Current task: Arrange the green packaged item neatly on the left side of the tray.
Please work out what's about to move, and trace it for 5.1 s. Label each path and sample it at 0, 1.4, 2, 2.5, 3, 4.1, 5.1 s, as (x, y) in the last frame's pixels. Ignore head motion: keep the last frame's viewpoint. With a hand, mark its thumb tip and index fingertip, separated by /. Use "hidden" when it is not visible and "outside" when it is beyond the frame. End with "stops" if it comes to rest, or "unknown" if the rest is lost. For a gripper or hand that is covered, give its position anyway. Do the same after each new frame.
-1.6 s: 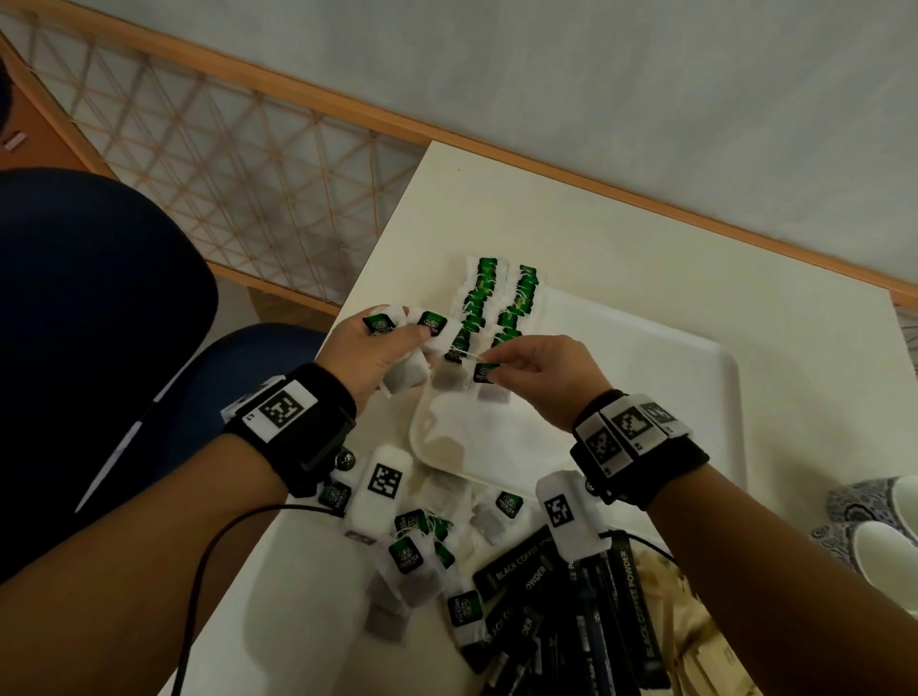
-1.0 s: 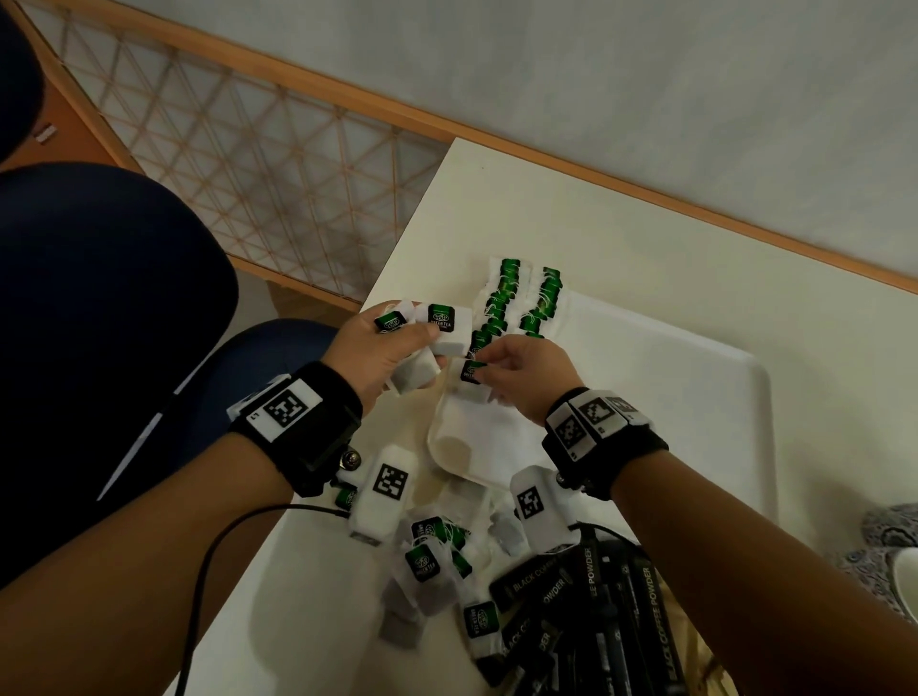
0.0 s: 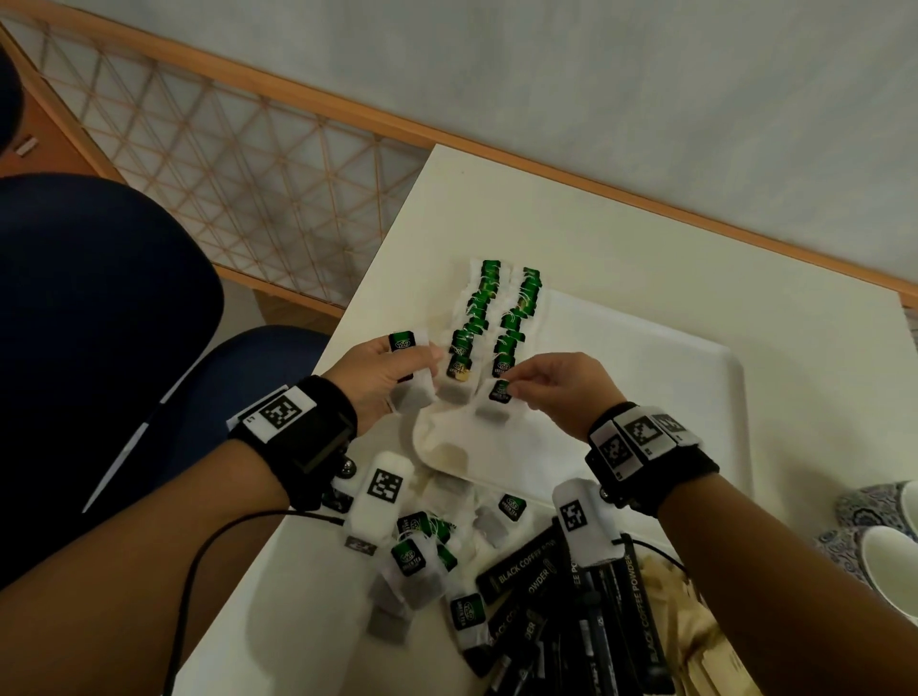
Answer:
small bunch of green-tagged tea bags: (409, 369) (378, 428) (392, 385) (374, 354) (417, 367) (422, 363) hidden
green-tagged tea bag: hidden hidden hidden hidden (428, 356) (497, 398) (490, 415)
left hand: (440, 351)/(435, 362) (402, 432)/(361, 443) (432, 363)/(417, 390) (374, 355)/(381, 349) (430, 365)/(436, 367) (435, 359)/(442, 335) (444, 392)/(441, 357)
right hand: (509, 381)/(502, 379) (434, 430)/(426, 414) (465, 369)/(460, 373) (460, 381)/(454, 370) (462, 334)/(458, 337) (503, 382)/(486, 369) (469, 386)/(455, 371)

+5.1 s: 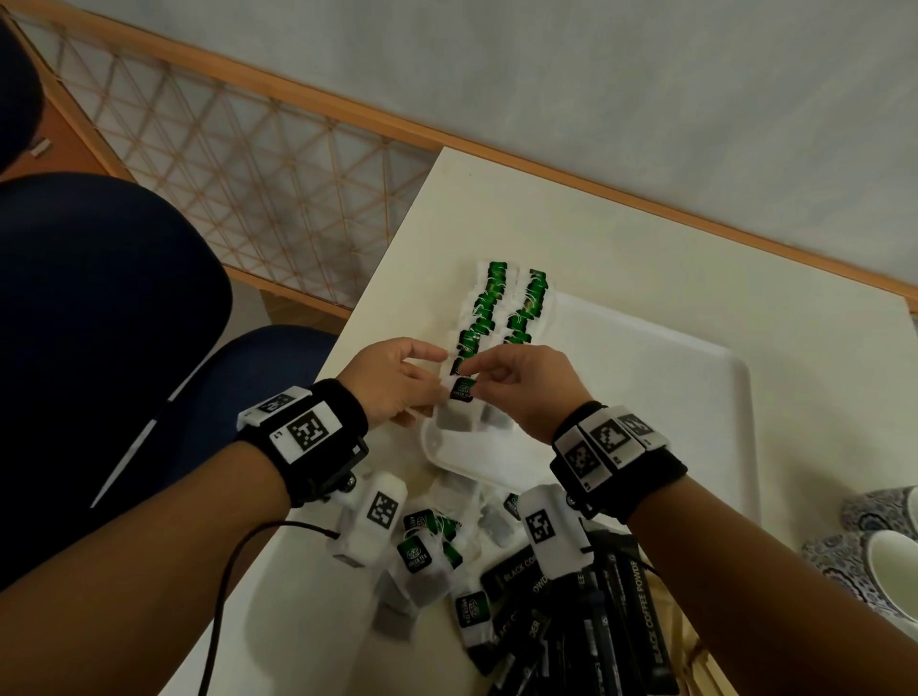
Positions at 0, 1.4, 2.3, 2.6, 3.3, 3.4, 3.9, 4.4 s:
right row of green-tagged tea bags: (526, 309) (525, 329) (525, 327) (525, 328) (521, 330) stops
green-tagged tea bag: (496, 415) (508, 391) stops
green-tagged tea bag: (459, 400) (462, 380) stops
left hand: (451, 391)/(448, 357) (467, 388)/(458, 341) (477, 413)/(462, 331) (488, 408)/(468, 329) (479, 310)/(470, 264) (479, 311)/(474, 263) (439, 420)/(450, 386) (365, 523)/(363, 474)
right hand: (475, 385)/(462, 370) (486, 400)/(519, 366) (488, 413)/(511, 355) (499, 398)/(523, 341) (545, 329)/(532, 309) (543, 329)/(530, 311) (529, 424)/(507, 404) (503, 519)/(516, 518)

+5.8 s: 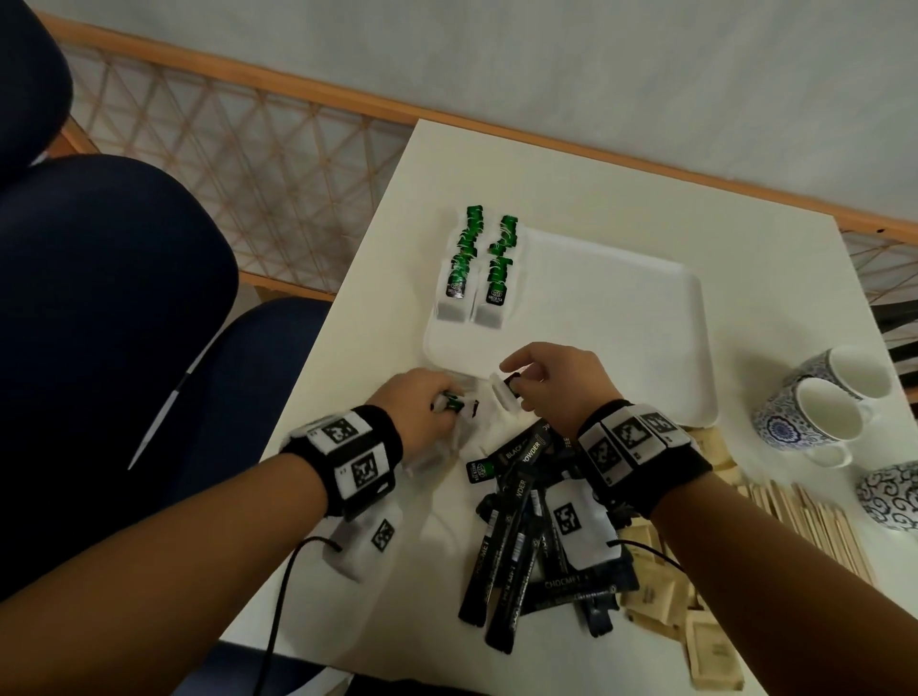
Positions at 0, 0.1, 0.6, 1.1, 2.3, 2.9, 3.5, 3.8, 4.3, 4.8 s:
green-tagged tea bag: (506, 390) (503, 386) (484, 383) hidden hidden hidden hidden hidden hidden hidden
bunch of green-tagged tea bags: (443, 426) (443, 415) (458, 400) (461, 412) (445, 389) (453, 388) (394, 345) (401, 341) (419, 343) (411, 337)
green-tagged tea bag: hidden hidden hidden hidden (492, 350) (495, 350) (456, 312) (451, 302) (451, 298) (452, 294)
green-tagged tea bag: hidden hidden hidden hidden hidden hidden (419, 315) (425, 321) (445, 316) (488, 309)
left hand: (455, 412)/(465, 391) (453, 400)/(458, 390) (471, 389)/(479, 365) (481, 405)/(487, 375) (453, 369)/(472, 359) (461, 363)/(480, 355) (404, 334)/(412, 309) (407, 335)/(420, 312) (433, 336)/(445, 307) (421, 323)/(426, 303)
right hand: (521, 377)/(502, 372) (522, 374)/(503, 375) (513, 376)/(485, 367) (499, 411)/(485, 391) (501, 335)/(486, 327) (485, 354)/(484, 344) (458, 301)/(445, 301) (448, 286)/(438, 287) (443, 309)/(434, 288) (495, 300)/(482, 301)

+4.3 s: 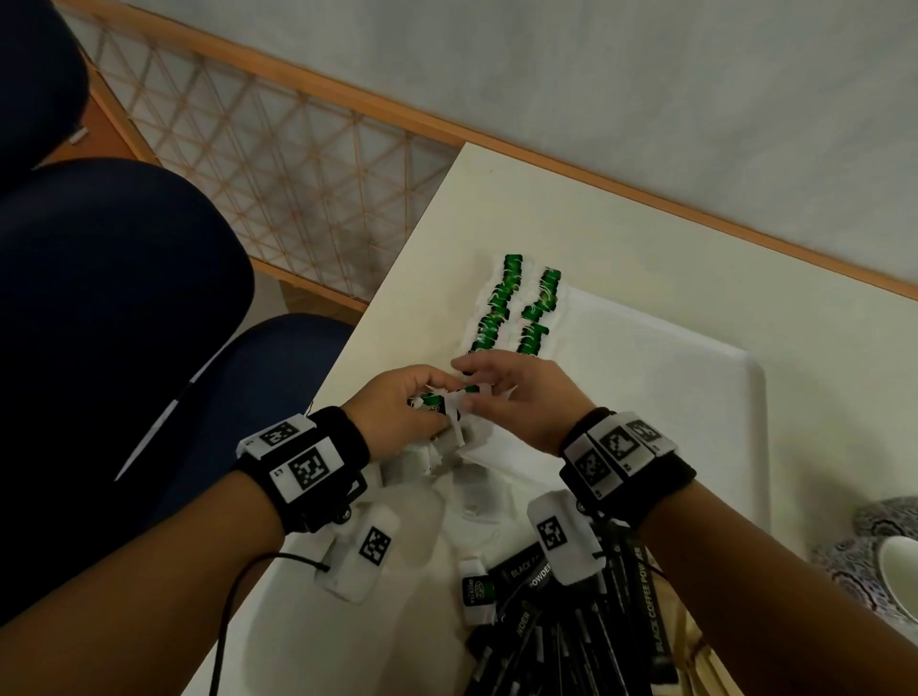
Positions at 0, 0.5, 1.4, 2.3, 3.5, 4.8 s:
bunch of green-tagged tea bags: (427, 431) (419, 422) (452, 434) (386, 404) (421, 434) (431, 444)
green-tagged tea bag: (462, 400) (514, 395) hidden hidden hidden hidden
green-tagged tea bag: hidden hidden (481, 417) (465, 404) (470, 386) hidden
left hand: (446, 419)/(463, 389) (433, 404)/(443, 383) (475, 418)/(486, 375) (410, 388)/(412, 358) (455, 425)/(459, 386) (472, 429)/(478, 385)
right hand: (461, 394)/(454, 365) (524, 388)/(508, 383) (492, 401)/(482, 377) (478, 386)/(466, 380) (523, 406)/(500, 400) (486, 409)/(472, 398)

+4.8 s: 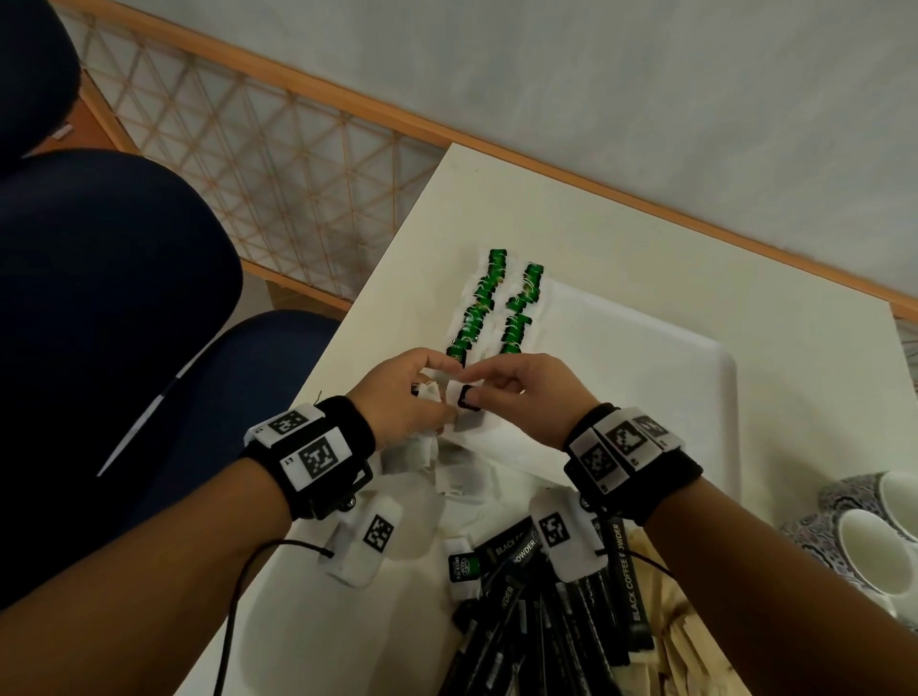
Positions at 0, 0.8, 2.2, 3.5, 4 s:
bunch of green-tagged tea bags: (417, 425) (353, 380) (406, 444) (404, 411) (426, 398)
green-tagged tea bag: (465, 399) (451, 381) (449, 374) (449, 374) hidden
green-tagged tea bag: hidden hidden (491, 367) (491, 392) hidden
left hand: (457, 410)/(462, 368) (386, 341)/(379, 312) (454, 422)/(462, 390) (440, 374)/(444, 361) (451, 368)/(460, 351)
right hand: (470, 390)/(457, 379) (459, 358)/(448, 356) (501, 375)/(495, 355) (507, 373)/(503, 361) (450, 423)/(462, 380)

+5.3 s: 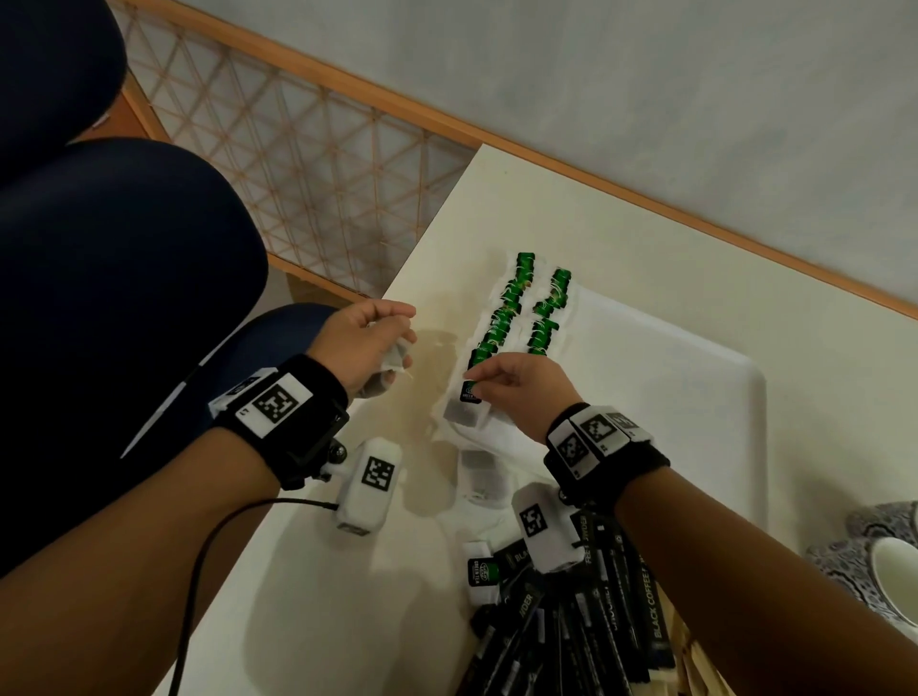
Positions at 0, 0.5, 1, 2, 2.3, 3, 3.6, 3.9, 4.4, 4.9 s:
bunch of green-tagged tea bags: (386, 366) (435, 399) (457, 428) (463, 414) (422, 381) (461, 420) (446, 430) (415, 389) (388, 383) (439, 404)
green-tagged tea bag: hidden hidden (479, 424) (516, 391) (510, 420) (526, 424) (526, 424) hidden hidden hidden
green-tagged tea bag: hidden hidden hidden hidden hidden (477, 407) (508, 394) (497, 407) (469, 402) (476, 402)
left hand: (408, 317)/(416, 311) (422, 294)/(473, 345) (457, 306)/(500, 358) (489, 386)/(484, 384) (451, 333)/(450, 344) (466, 306)/(494, 352) (496, 379)/(493, 391) (441, 327)/(456, 346) (386, 288)/(430, 335) (428, 291)/(466, 339)
right hand: (477, 384)/(465, 378) (472, 364)/(471, 350) (468, 406)/(477, 396) (510, 384)/(506, 365) (510, 403)/(504, 396) (480, 381)/(482, 384) (513, 378)/(510, 359) (500, 388)/(490, 385) (476, 383)/(464, 377) (483, 366)/(473, 350)

